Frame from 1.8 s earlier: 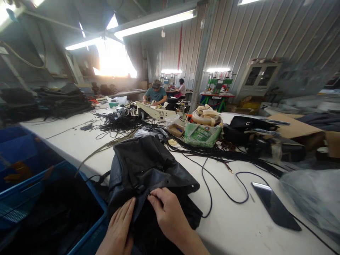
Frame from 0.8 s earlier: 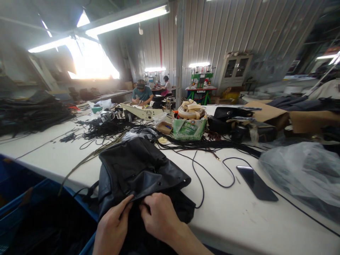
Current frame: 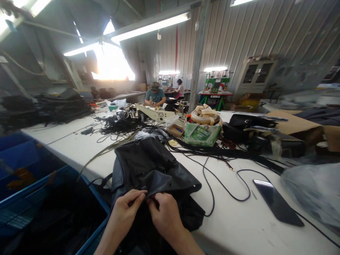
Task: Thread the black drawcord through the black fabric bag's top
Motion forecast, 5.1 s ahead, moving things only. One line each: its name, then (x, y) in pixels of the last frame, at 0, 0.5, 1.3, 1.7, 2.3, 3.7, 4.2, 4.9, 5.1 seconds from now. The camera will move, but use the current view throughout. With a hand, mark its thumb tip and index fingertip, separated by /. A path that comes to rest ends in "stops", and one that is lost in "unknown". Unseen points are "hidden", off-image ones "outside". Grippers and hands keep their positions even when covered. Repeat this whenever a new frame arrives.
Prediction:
black fabric bag: (151, 186) (153, 192) (152, 197) (152, 197) (145, 181) (163, 177) (163, 177) (153, 176) (152, 176)
black drawcord: (213, 200) (143, 181) (162, 172) (149, 171) (212, 195) (222, 190) (192, 165) (204, 203) (198, 194)
left hand: (144, 195)/(147, 195) (142, 154)/(141, 160) (169, 152)/(166, 158) (153, 162)/(145, 150) (162, 194)/(166, 182) (209, 173)/(215, 185) (200, 155)/(196, 149) (197, 200)/(199, 206) (189, 193)/(195, 195)
right hand: (150, 200)/(147, 204) (150, 209)/(150, 209) (157, 181)/(159, 186) (150, 171)/(149, 176) (209, 191)/(212, 193) (201, 218)/(194, 220) (204, 205)/(202, 201) (195, 174)/(193, 180) (195, 174)/(194, 182)

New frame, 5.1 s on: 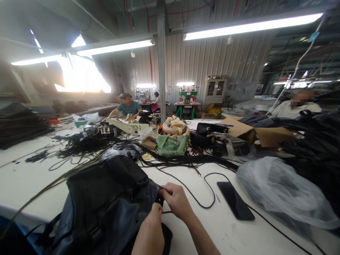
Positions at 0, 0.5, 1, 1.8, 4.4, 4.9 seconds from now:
black fabric bag: (109, 205) (108, 204) (109, 203) (109, 203) (109, 211) (106, 218)
black drawcord: (166, 212) (152, 204) hidden hidden (166, 201) (160, 181)
left hand: (156, 213)/(163, 214) (144, 205)/(151, 208) (151, 204)/(158, 198) (151, 199)/(155, 200) (151, 226)/(161, 213) (161, 226)/(160, 204)
right hand: (161, 190)/(160, 199) (158, 191)/(160, 201) (160, 192)/(157, 197) (159, 191)/(156, 196) (164, 185)/(158, 191) (164, 192)/(159, 199)

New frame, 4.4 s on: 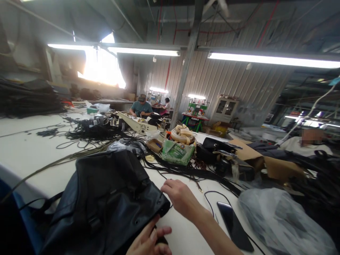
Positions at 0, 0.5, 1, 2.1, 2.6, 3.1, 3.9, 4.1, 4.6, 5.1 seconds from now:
black fabric bag: (109, 202) (105, 208) (107, 217) (105, 212) (102, 204) (106, 212) (104, 208) (104, 206) (104, 209) (107, 209)
black drawcord: (169, 207) (166, 185) (165, 186) hidden hidden outside (142, 229) (140, 230) (140, 230) (135, 222)
left hand: (152, 227)/(161, 217) (163, 230)/(162, 208) (166, 206)/(166, 213) unknown
right hand: (169, 190)/(162, 194) (167, 197)/(161, 202) (163, 216)/(157, 208) (148, 252)/(138, 244) unknown

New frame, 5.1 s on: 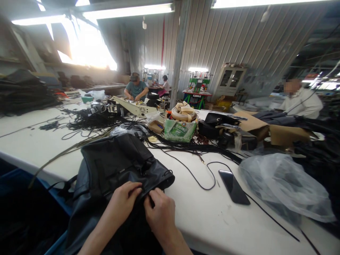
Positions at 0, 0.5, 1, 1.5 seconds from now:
black fabric bag: (120, 186) (123, 192) (124, 191) (127, 189)
black drawcord: (144, 193) (141, 189) (124, 192) (132, 173)
left hand: (139, 188)/(143, 187) (140, 181)/(141, 187) (120, 162)/(124, 165) (129, 173)/(124, 176)
right hand: (151, 197)/(147, 202) (150, 197)/(147, 198) (144, 184)/(141, 191) (144, 181)/(144, 185)

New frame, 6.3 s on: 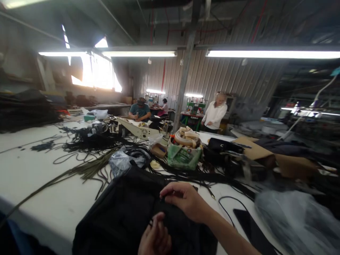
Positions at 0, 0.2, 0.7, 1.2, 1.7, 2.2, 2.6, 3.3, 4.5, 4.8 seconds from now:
black drawcord: (161, 201) (176, 219) (161, 215) (165, 214) (221, 192) (190, 200) (188, 201) (178, 207) (187, 210) (188, 201)
small black cord lock: hidden (159, 230) (150, 224) (157, 222) (152, 200) (156, 210) (156, 218) (169, 212) (177, 219) (174, 217)
right hand: (165, 199)/(161, 196) (174, 219)/(168, 219) outside/(164, 203) outside/(164, 215) (217, 191)/(204, 195) (196, 204)/(182, 214) (190, 204)/(180, 214) (178, 211)/(174, 219) (187, 211)/(177, 207) (189, 206)/(174, 200)

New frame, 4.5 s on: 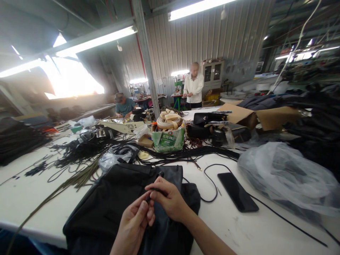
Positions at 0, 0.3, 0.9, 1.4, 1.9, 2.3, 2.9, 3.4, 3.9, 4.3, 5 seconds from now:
black drawcord: (154, 191) (158, 182) (164, 189) (156, 195) (160, 190) (158, 187) (157, 189) (157, 190) (157, 190) (156, 192) (159, 191)
small black cord lock: (147, 200) (143, 200) (141, 198) (149, 199) (145, 195) (146, 192) (146, 194) (147, 194) (149, 194) stops
left hand: (147, 201)/(151, 193) (144, 204)/(146, 195) (143, 202)/(144, 193) (151, 199)/(153, 197) (147, 198)/(145, 191) (150, 195)/(145, 188) (145, 197)/(143, 189) (146, 199)/(146, 189) (148, 199)/(149, 189) (149, 199)/(150, 190) (153, 200)/(148, 186)
right hand: (151, 192)/(146, 191) (155, 187)/(146, 185) (161, 178)/(155, 183) (152, 194)/(146, 192) (161, 184)/(153, 182) (159, 188)/(154, 187) (158, 189)/(156, 190) (157, 190)/(156, 191) (157, 192)/(156, 193) (156, 192)/(153, 194) (157, 190)/(153, 191)

